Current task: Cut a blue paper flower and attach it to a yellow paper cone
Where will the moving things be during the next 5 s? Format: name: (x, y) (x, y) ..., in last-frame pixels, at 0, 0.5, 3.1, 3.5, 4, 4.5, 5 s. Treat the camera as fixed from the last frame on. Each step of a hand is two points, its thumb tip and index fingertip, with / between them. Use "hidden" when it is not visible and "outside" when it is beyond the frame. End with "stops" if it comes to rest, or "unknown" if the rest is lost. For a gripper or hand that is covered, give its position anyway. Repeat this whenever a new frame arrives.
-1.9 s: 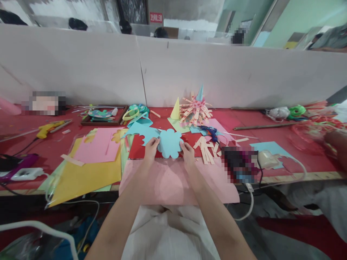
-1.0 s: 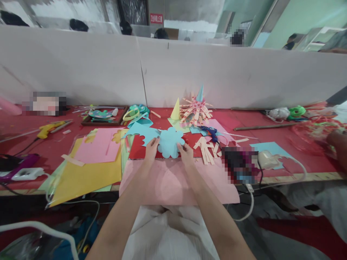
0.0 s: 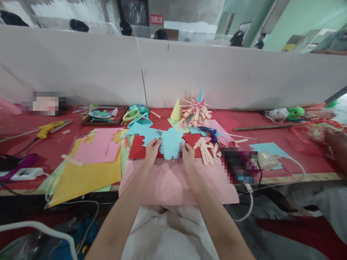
blue paper flower: (171, 144) (172, 144) (179, 148) (175, 144) (173, 141) (173, 141) (167, 131)
yellow-handled scissors: hidden hidden hidden hidden (178, 150) (178, 149) (172, 145)
left hand: (162, 138)/(157, 147) (164, 140)/(157, 148) (174, 154)/(173, 155) (169, 147)/(168, 148) (168, 145)/(167, 157) (166, 150)/(173, 142) (160, 141)/(162, 137)
right hand: (182, 142)/(184, 150) (183, 140)/(182, 149) (186, 143)/(185, 150) (192, 142)/(186, 141) (181, 148)/(179, 144) (182, 148)/(183, 139) (179, 148)/(180, 143)

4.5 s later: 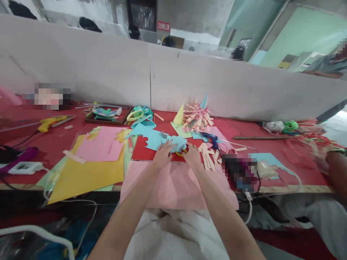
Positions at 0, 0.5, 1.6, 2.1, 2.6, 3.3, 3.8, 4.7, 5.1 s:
blue paper flower: (177, 144) (171, 134) (179, 138) (175, 145) (174, 146) (175, 147) (175, 148) (171, 151) (171, 151)
yellow paper cone: (179, 116) (179, 116) (179, 116) (179, 116) (178, 117) (178, 139) (177, 145) (171, 149) (170, 147)
yellow-handled scissors: (182, 152) (176, 148) (209, 155) hidden hidden (210, 155) stops
left hand: (169, 153)/(176, 146) (163, 144)/(166, 139) (165, 146)/(170, 140) (163, 152)/(171, 147) (164, 153)/(171, 148) (170, 155)/(168, 147) (168, 160)/(167, 152) (165, 160)/(165, 150) (165, 161)/(162, 147)
right hand: (185, 152)/(186, 143) (181, 152)/(182, 147) (209, 152)/(213, 153) (182, 119)/(182, 114) (178, 105)/(178, 103) (182, 140)/(178, 134) (186, 149)/(185, 143) (180, 156)/(177, 144) (182, 155)/(180, 142)

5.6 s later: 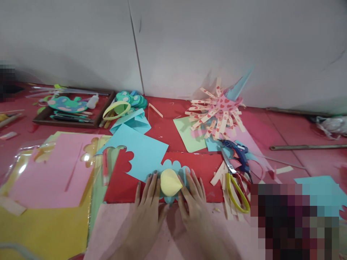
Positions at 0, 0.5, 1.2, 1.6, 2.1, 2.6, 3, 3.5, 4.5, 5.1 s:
blue paper flower: (172, 181) (172, 182) (172, 183) (171, 183) (173, 183) (174, 190) (178, 193) (193, 187) (186, 199) (188, 195)
blue paper sheet with scalloped cutouts: (140, 151) (140, 151) (140, 151) (140, 151) (140, 151) (140, 151) (140, 151) (137, 149) (142, 149) (139, 143)
left hand: (164, 200)/(162, 177) (164, 199)/(160, 177) (159, 200)/(160, 191) (159, 199)/(158, 198) (164, 201)/(164, 184) (166, 201)/(167, 184) (164, 198)/(164, 179) (150, 181)/(148, 166) (154, 178)/(154, 166) (140, 170)/(143, 165)
right hand: (182, 194)/(179, 176) (184, 192)/(186, 173) (191, 194)/(184, 188) (189, 192)/(189, 172) (187, 189)/(191, 171) (189, 177)/(192, 165) (192, 177)/(194, 180) (206, 183)/(206, 178) (199, 186)/(203, 187) (198, 183)/(202, 185)

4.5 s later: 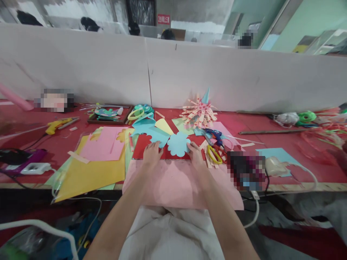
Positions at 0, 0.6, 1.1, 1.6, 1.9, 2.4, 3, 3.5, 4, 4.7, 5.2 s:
blue paper flower: (178, 144) (179, 144) (188, 139) (193, 139) (195, 140) (196, 137) (199, 139) stops
blue paper sheet with scalloped cutouts: (152, 133) (151, 129) (155, 136) (154, 131) (152, 132) (152, 129) (176, 137) stops
left hand: (161, 148)/(160, 143) (152, 142)/(153, 141) (152, 147)/(158, 141) (150, 145)/(154, 141) (149, 145)/(150, 139) (149, 138)/(149, 141) (165, 146)/(163, 140) (164, 145)/(165, 140) (166, 145)/(165, 142) (167, 146)/(165, 145) (164, 144)/(164, 146)

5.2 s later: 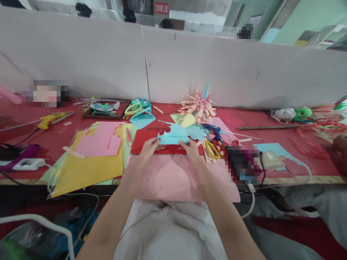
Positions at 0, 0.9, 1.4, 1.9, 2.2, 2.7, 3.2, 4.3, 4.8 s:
blue paper sheet with scalloped cutouts: (173, 134) (174, 135) (173, 134) (181, 128) (182, 132) stops
left hand: (162, 139)/(162, 141) (160, 139)/(157, 144) (157, 136)/(156, 142) (165, 136)/(165, 142) (165, 137)/(164, 144) (168, 136)/(167, 142) (171, 139)/(171, 138) (167, 137)/(166, 142) (168, 137)/(166, 143)
right hand: (179, 141)/(180, 141) (179, 141)/(180, 140) (180, 138)/(183, 131) (171, 139)/(168, 140) (171, 139)/(169, 141) (174, 137)/(173, 141) (174, 138)/(172, 140) (175, 137)/(172, 138) (173, 138)/(170, 137)

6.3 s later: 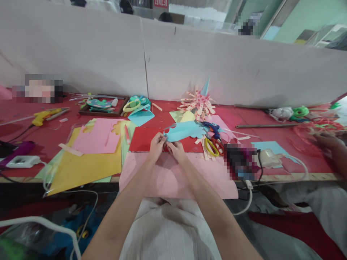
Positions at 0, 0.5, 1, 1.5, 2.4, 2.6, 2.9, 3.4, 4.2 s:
right hand: (166, 141)/(171, 150) (167, 140)/(170, 147) (173, 135)/(173, 147) (170, 136)/(172, 147) (176, 134)/(176, 145) (170, 137)/(174, 145) (171, 136)/(173, 144) (174, 134)/(172, 145) (177, 134)/(173, 148)

